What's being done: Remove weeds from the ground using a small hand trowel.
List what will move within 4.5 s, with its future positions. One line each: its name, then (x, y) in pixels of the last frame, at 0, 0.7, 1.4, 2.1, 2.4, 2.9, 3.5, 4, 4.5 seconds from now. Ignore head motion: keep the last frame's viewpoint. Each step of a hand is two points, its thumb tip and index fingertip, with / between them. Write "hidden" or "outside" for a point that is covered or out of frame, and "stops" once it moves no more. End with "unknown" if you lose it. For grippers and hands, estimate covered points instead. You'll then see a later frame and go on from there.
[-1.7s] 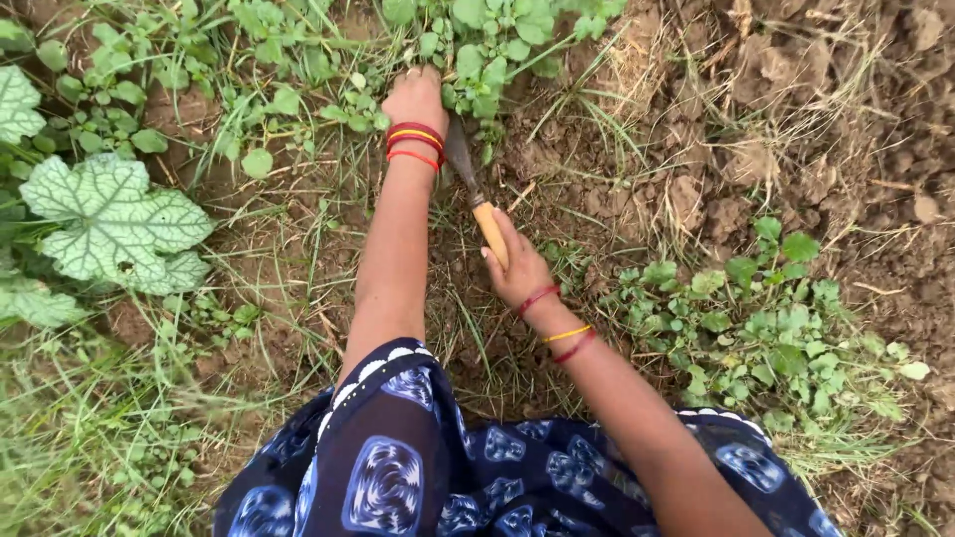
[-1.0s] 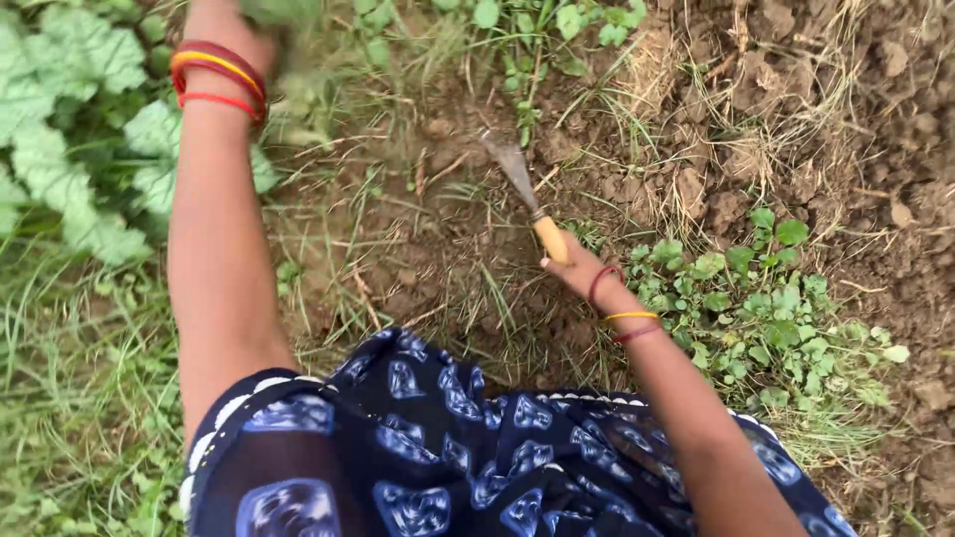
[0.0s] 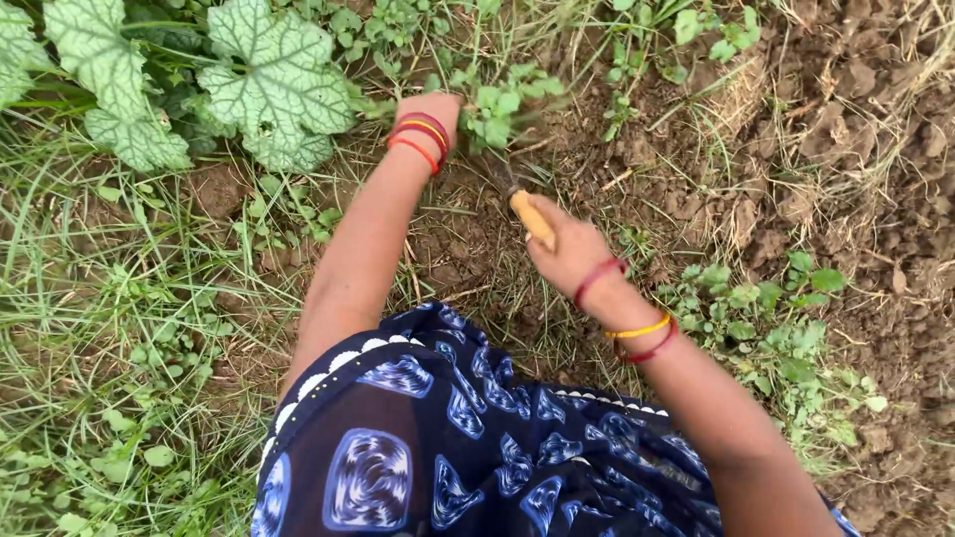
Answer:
hand trowel with wooden handle: (515, 194) (517, 208) (571, 212) (510, 119) (508, 120) (530, 140) (536, 73) (513, 63) (505, 98)
bunch of leafy green weeds: (500, 107) (503, 111) (428, 12) (497, 39) (502, 39) (487, 34) (477, 3) (496, 24) (500, 7)
left hand: (444, 126)/(452, 113) (443, 128)/(451, 121) (394, 33)/(377, 30) (464, 74)/(466, 42) (469, 78)/(465, 57) (451, 67)/(445, 43) (462, 34)/(446, 5) (475, 57)/(469, 24) (469, 58)/(466, 34)
right hand: (532, 241)/(532, 200) (533, 253)/(537, 216) (609, 255)/(611, 219) (517, 175)/(528, 136) (517, 182)/(529, 140) (542, 201)/(555, 155) (547, 109)/(557, 75) (486, 106)/(515, 63) (487, 154)/(513, 105)

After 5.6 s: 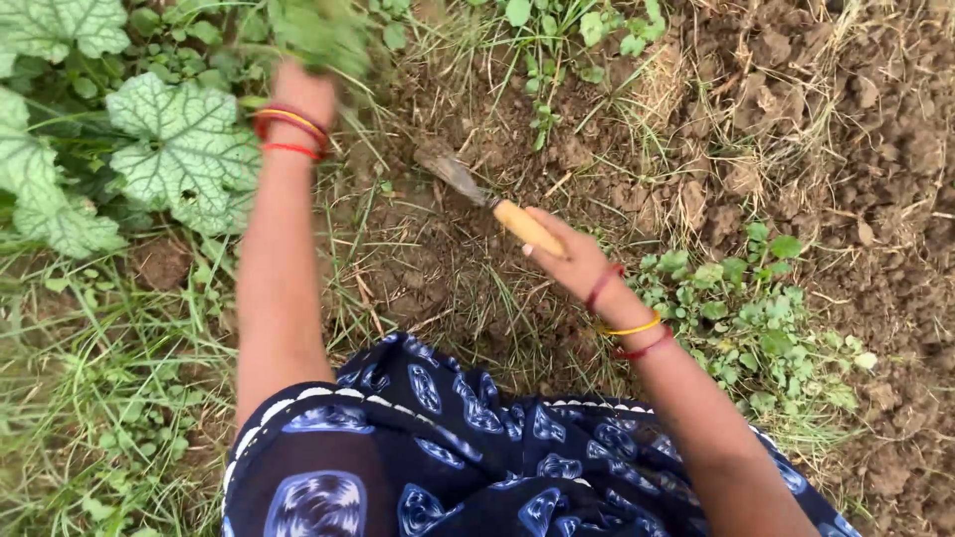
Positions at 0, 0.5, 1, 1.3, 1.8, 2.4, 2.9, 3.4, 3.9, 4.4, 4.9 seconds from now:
hand trowel with wooden handle: (494, 204) (539, 104) (502, 81) (498, 100) (481, 120) (558, 206) (641, 192) (620, 164) (655, 192) (633, 269) (593, 234)
bunch of leafy green weeds: (321, 33) (426, 23) (491, 10) (486, 24) (429, 8) (482, 127) (543, 199) (554, 209) (551, 129) (562, 178) (561, 174)
left hand: (320, 45)/(311, 30) (420, 68)/(397, 24) (471, 47)/(441, 8) (473, 49)/(455, 25) (439, 23)/(431, 11) (470, 158)/(461, 150) (492, 208)/(510, 182) (516, 201)/(525, 193) (514, 169)/(513, 158) (506, 187)/(517, 173) (509, 191)/(518, 170)
right hand: (528, 252)/(532, 211) (571, 143)/(577, 107) (505, 129)/(518, 94) (498, 161)/(515, 117) (483, 187)/(501, 132) (575, 259)/(580, 209) (633, 205)/(640, 187) (598, 175)/(619, 167) (659, 214)/(663, 188) (672, 300)/(658, 265) (619, 267)/(615, 234)

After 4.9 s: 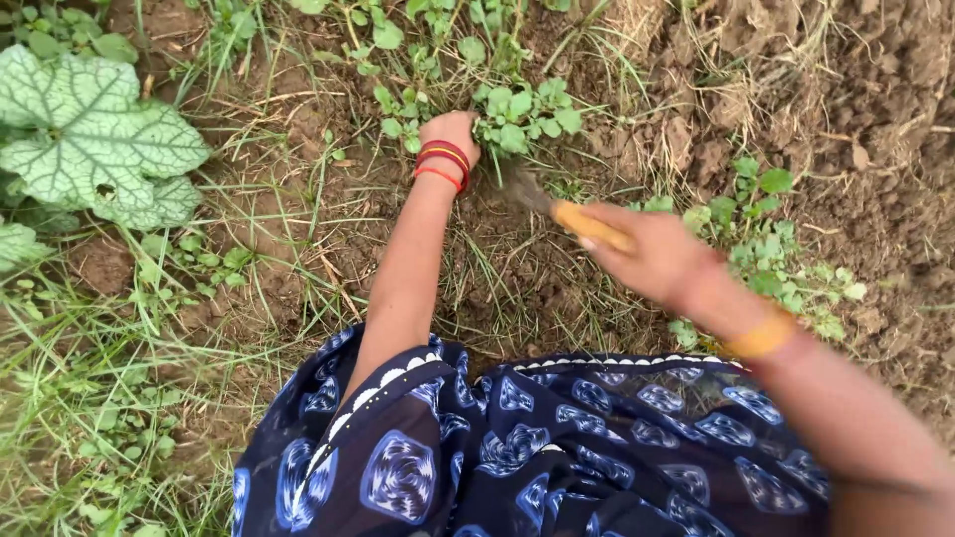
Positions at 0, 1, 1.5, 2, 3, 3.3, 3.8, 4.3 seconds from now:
hand trowel with wooden handle: (555, 209) (528, 183) (553, 198) (508, 214) (689, 66) (848, 128) (795, 124) hidden
bunch of leafy green weeds: (522, 118) (497, 103) (493, 101) (488, 92) (451, 12) (668, 131) (703, 206) (703, 206)
left hand: (466, 143)/(474, 116) (444, 134)/(447, 103) (441, 128)/(444, 97) (439, 120)/(435, 93) (481, 66)/(513, 37) (738, 188)/(708, 160) (674, 198)/(684, 168) (606, 167)/(624, 119)
right hand: (584, 247)/(580, 207) (558, 213)/(556, 178) (588, 241)/(576, 197) (524, 254)/(533, 216) (717, 118)/(718, 92) (853, 147)/(861, 129) (814, 147)/(820, 130) unknown

